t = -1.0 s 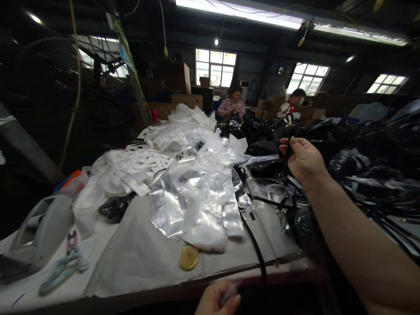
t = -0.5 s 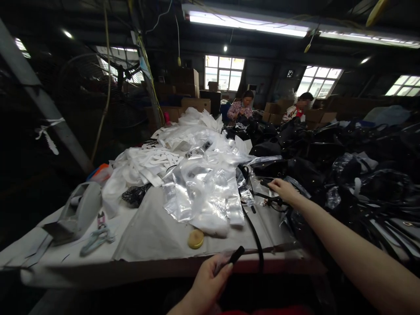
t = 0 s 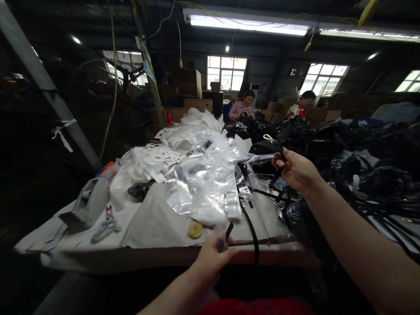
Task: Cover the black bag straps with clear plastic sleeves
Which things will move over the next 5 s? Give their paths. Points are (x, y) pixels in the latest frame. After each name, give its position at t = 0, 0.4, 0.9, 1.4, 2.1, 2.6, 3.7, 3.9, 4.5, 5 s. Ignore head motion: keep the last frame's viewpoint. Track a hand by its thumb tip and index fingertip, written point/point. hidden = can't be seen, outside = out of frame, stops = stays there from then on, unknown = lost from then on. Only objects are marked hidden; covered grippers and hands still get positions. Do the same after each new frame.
black strap with gold buckle and clasps: (274, 175) (251, 190) (245, 210) (243, 210) (243, 234) (264, 278) (275, 272) (280, 270) (277, 274) (261, 267)
clear plastic sleeve: (222, 243) (242, 232) (225, 231) (231, 234) (224, 257) (239, 262) (262, 268) (263, 269) (267, 260) (247, 274)
left hand: (241, 245)/(233, 244) (261, 204)/(259, 209) (237, 191)/(241, 200) (242, 196)/(238, 207) (256, 232)/(251, 238) (266, 293)/(264, 285) (264, 263)/(267, 293) (265, 263)/(266, 291) (266, 259)/(269, 275) (267, 255)/(270, 262)
right hand: (282, 147)/(282, 154) (254, 177)/(250, 180) (257, 224)/(254, 224) (248, 217)/(239, 206) (257, 228)/(239, 201) (273, 290)/(259, 278) (287, 264)/(276, 260) (294, 264)/(282, 259) (281, 272)/(269, 272) (268, 281)/(265, 276)

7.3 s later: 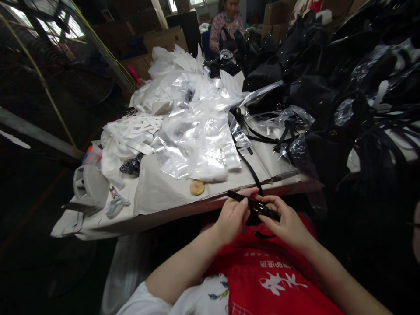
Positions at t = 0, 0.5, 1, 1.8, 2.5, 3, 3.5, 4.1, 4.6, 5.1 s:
black strap with gold buckle and clasps: (257, 207) (269, 211) (267, 216) (275, 221) (272, 223) (270, 227) (298, 236) (294, 265) (308, 271) (296, 234)
clear plastic sleeve: (251, 206) (260, 198) (258, 212) (266, 218) (265, 219) (255, 224) (245, 229) (275, 258) (285, 268) (286, 233)
left hand: (252, 200)/(260, 195) (263, 199)/(258, 206) (258, 212)/(257, 215) (267, 216)/(264, 222) (273, 218)/(270, 216) (275, 221)/(271, 226) (257, 232)/(253, 232) (278, 259)/(273, 263) (298, 289)/(290, 276) (289, 239)/(277, 225)
right hand: (261, 213)/(261, 206) (266, 214)/(268, 212) (266, 220)/(265, 217) (269, 222)/(267, 220) (268, 227)/(267, 225) (267, 230)/(265, 228) (310, 246)/(309, 240) (283, 273)/(267, 261) (310, 254)/(296, 246) (308, 224)/(296, 224)

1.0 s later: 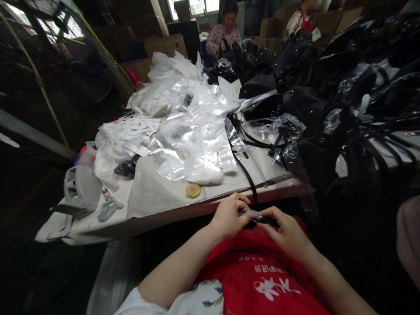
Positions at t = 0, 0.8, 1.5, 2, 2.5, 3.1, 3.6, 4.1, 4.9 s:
black strap with gold buckle and clasps: (261, 219) (268, 224) (266, 225) (264, 229) (290, 238) (286, 266) (300, 272) (288, 236) hidden
clear plastic sleeve: (253, 214) (260, 220) (259, 221) (249, 226) (240, 232) (268, 260) (278, 270) (279, 235) (286, 216)
left hand: (253, 214)/(251, 217) (261, 218)/(258, 224) (267, 220)/(264, 219) (268, 223)/(265, 228) (251, 234)/(248, 234) (271, 261)/(266, 265) (289, 290)/(283, 278) (282, 241)/(270, 228) (291, 219)/(281, 222)
right hand: (260, 222)/(259, 219) (263, 225)/(261, 222) (262, 230)/(261, 227) (261, 232)/(259, 230) (302, 247)/(301, 242) (276, 275)/(261, 264) (301, 255)/(289, 247) (300, 226)/(288, 227) unknown

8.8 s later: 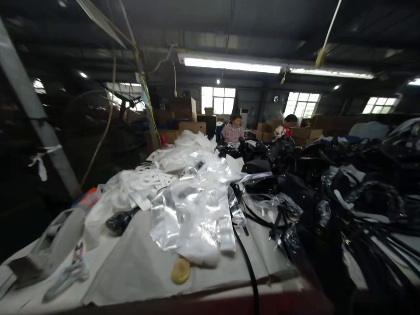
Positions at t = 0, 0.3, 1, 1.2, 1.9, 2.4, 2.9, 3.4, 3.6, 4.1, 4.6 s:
black strap with gold buckle and clasps: hidden hidden hidden outside (341, 308) (313, 293) (305, 304) (307, 304) (308, 305) outside outside

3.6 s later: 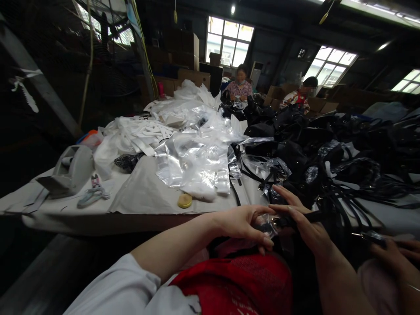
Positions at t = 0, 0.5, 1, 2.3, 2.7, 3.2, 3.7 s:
black strap with gold buckle and clasps: (282, 222) (287, 236) (296, 235) (324, 178) (324, 168) (359, 145) (360, 153)
clear plastic sleeve: (265, 227) (270, 235) (278, 236) (277, 230) (277, 225) (295, 217) (292, 223)
left hand: (275, 249)/(284, 223) (273, 222)/(270, 238) (279, 229)/(275, 246) (308, 175)/(297, 194) (316, 159)/(303, 179) (362, 127)/(326, 160) (371, 123)/(337, 157)
right hand: (290, 210)/(272, 207) (296, 221)/(281, 208) (296, 220)/(279, 206) (363, 145)/(307, 153) (365, 142)/(324, 144) (397, 112)/(353, 106) outside/(359, 102)

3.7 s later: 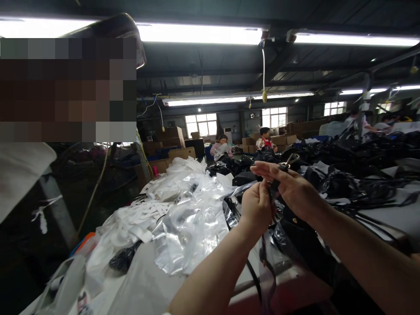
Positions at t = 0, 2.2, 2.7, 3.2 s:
black strap with gold buckle and clasps: (272, 192) (263, 300) (251, 270) (281, 187)
clear plastic sleeve: (265, 258) (257, 304) (248, 273) (280, 188)
left hand: (266, 177)/(271, 196) (238, 296)/(249, 308) (215, 296)/outside (219, 308)/outside
right hand: (270, 167)/(257, 169) (269, 305)/(265, 304) unknown

